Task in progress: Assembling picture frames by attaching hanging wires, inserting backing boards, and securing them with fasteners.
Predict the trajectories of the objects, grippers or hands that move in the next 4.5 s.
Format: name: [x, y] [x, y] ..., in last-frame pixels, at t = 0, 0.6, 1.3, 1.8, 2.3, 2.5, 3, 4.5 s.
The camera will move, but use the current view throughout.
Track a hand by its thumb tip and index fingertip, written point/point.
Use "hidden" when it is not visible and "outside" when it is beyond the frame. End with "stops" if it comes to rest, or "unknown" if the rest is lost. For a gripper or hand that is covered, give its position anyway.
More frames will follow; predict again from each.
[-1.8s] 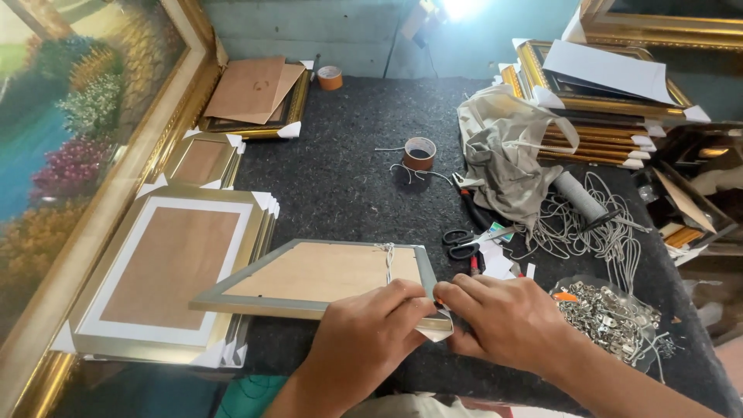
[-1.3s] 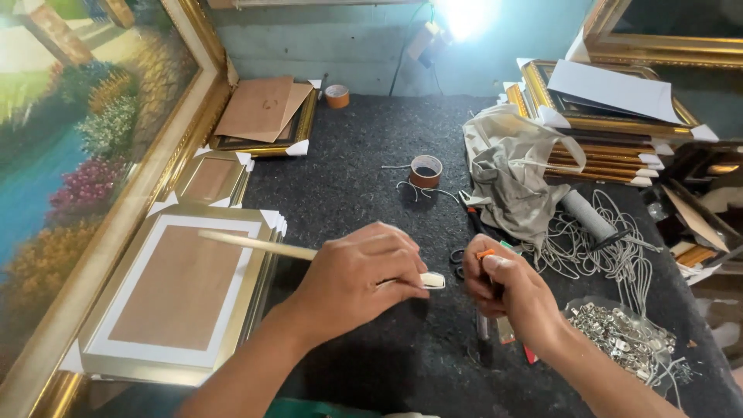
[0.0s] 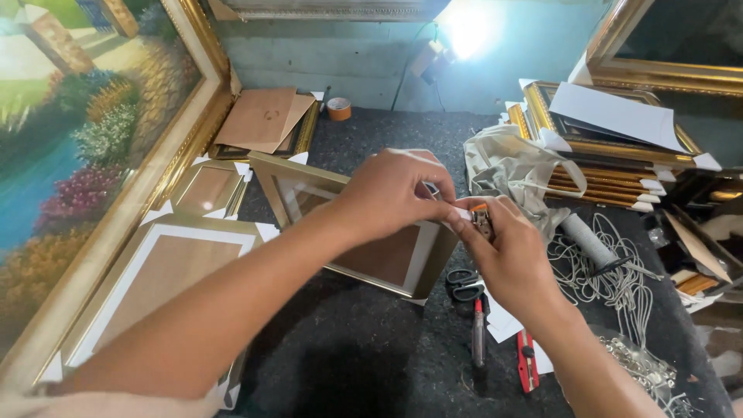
gold picture frame with hanging wire: [358, 236] [308, 291] [295, 314] [332, 262] [429, 233] [406, 213] [363, 223] [370, 205]
orange and metal stapler: [483, 225] [455, 314] [426, 345] [463, 271] [569, 277] [574, 301] [533, 336] [575, 286]
white paper corner protector: [460, 214] [418, 331] [405, 360] [428, 257] [559, 248] [543, 274] [444, 286] [447, 259]
white paper corner protector: hidden hidden hidden hidden hidden hidden [510, 318] [542, 288]
left hand: [456, 216]/[450, 207] [419, 336]/[405, 322] [403, 371]/[389, 349] [326, 263]/[297, 249] [380, 207]/[345, 194] [412, 191]/[379, 173] [409, 227]/[396, 206] [478, 208]/[444, 204]
right hand: [453, 220]/[458, 208] [451, 306]/[450, 320] [411, 360]/[397, 331] [431, 264]/[423, 246] [573, 250]/[557, 237] [577, 270]/[570, 262] [502, 331]/[514, 309] [556, 263]/[565, 283]

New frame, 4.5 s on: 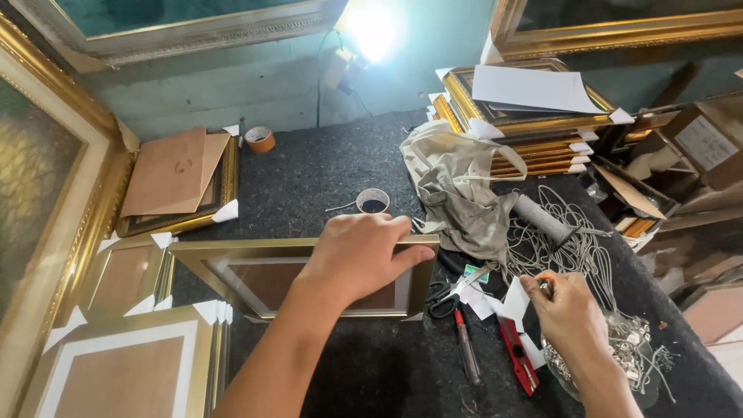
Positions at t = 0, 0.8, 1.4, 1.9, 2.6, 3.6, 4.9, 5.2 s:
gold picture frame with hanging wire: [311, 279] [302, 277] [305, 273] [299, 282] [298, 352] [293, 362] [299, 305] [308, 304]
orange and metal stapler: [546, 290] [453, 280] [432, 301] [451, 283] [462, 339] [458, 343] [451, 315] [457, 307]
white paper corner protector: [413, 317] hidden hidden hidden hidden hidden [400, 362] [402, 367]
white paper corner protector: [515, 300] [423, 240] [423, 236] [422, 259] [438, 380] [439, 386] [421, 298] [432, 292]
left hand: [431, 250]/[394, 251] [419, 252]/[411, 232] [423, 243]/[410, 231] [425, 258]/[433, 255] [429, 368]/[425, 366] [426, 383]/[412, 388] [423, 293]/[406, 288] [430, 295]/[415, 287]
right hand: [522, 273]/[535, 287] [434, 255]/[440, 265] [417, 288]/[443, 247] [427, 274]/[430, 263] [460, 359]/[446, 329] [457, 366]/[435, 340] [427, 305]/[421, 270] [431, 299]/[429, 283]

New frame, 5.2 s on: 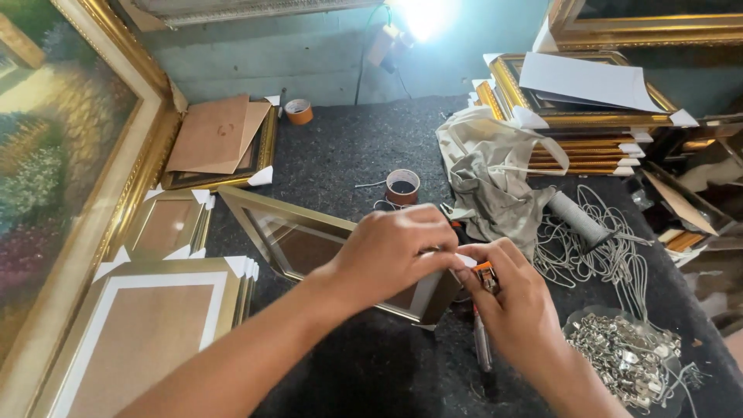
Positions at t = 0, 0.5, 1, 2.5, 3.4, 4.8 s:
gold picture frame with hanging wire: [342, 255] [317, 276] [312, 299] [311, 285] [387, 262] [363, 253]
orange and metal stapler: [485, 281] [502, 317] [449, 323] [444, 320] [553, 290] [547, 246]
white paper corner protector: [463, 261] [441, 313] [431, 351] [437, 330] [544, 255] [458, 311]
left hand: [462, 261]/[447, 253] [442, 318]/[432, 298] [426, 360]/[418, 337] [423, 336]/[423, 323] [317, 224]/[292, 222] [473, 252]/[455, 204]
right hand: [460, 270]/[460, 255] [483, 258]/[463, 262] [438, 373]/[423, 306] [434, 341]/[420, 304] [541, 275]/[528, 265] [514, 229]/[518, 219]

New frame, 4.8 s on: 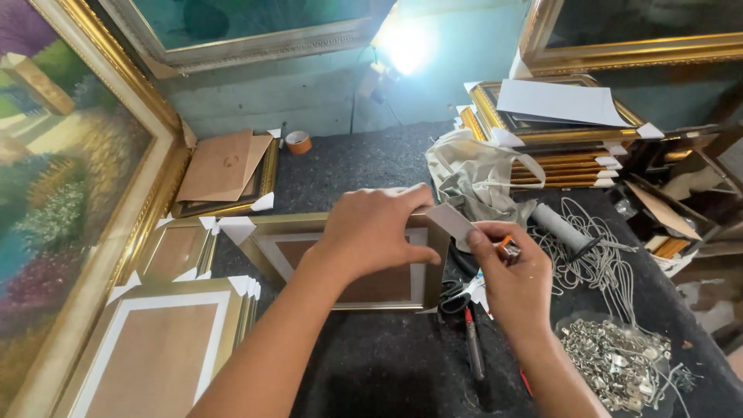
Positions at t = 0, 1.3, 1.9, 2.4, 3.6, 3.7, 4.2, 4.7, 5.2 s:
gold picture frame with hanging wire: [342, 262] [337, 246] [330, 285] [330, 355] [300, 350] [300, 335] [331, 300] [335, 303] [312, 360]
orange and metal stapler: [506, 251] [460, 240] [487, 330] [485, 366] [473, 355] [468, 330] [488, 284] [473, 296] [472, 329]
white paper corner protector: [427, 311] [419, 293] hidden hidden hidden hidden [418, 349] [428, 358] hidden
white paper corner protector: [450, 222] [430, 204] [445, 279] [451, 407] [422, 371] [420, 350] [437, 283] [445, 290] [430, 387]
left hand: [438, 258]/[421, 217] [442, 210]/[406, 211] [453, 285]/[443, 270] [439, 397]/[442, 381] [415, 378]/[400, 382] [415, 358]/[396, 363] [424, 281]/[416, 276] [438, 294]/[432, 283] [428, 408]/[414, 373]
right hand: [476, 237]/[481, 228] [441, 228]/[448, 205] [475, 283]/[461, 280] [480, 401]/[458, 344] [454, 345]/[453, 352] [443, 338]/[439, 331] [452, 285]/[450, 268] [445, 300]/[445, 277] [464, 317]/[481, 352]

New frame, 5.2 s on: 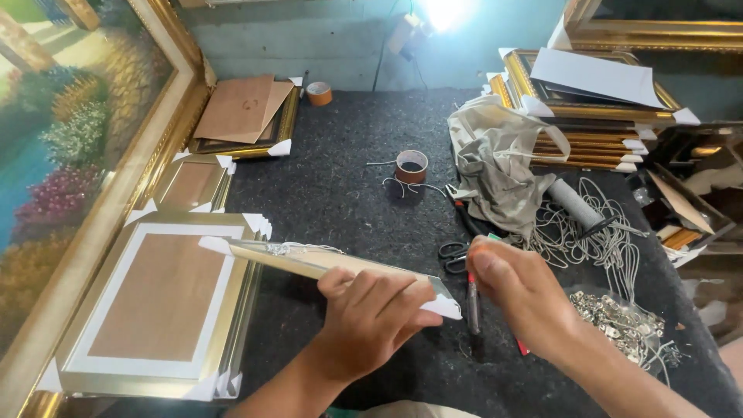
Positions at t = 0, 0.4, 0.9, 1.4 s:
gold picture frame with hanging wire: [334, 271] [323, 289] [328, 293] [342, 276]
orange and metal stapler: [485, 267] [448, 332] [464, 322] [510, 250]
white paper corner protector: [443, 307] [433, 344] [434, 345] [448, 318]
left hand: [441, 321]/[428, 296] [429, 355]/[417, 332] [428, 356]/[417, 338] [447, 324]/[431, 304]
right hand: [480, 254]/[491, 289] [434, 357]/[419, 305] [433, 353]/[420, 320] [511, 268]/[514, 240]

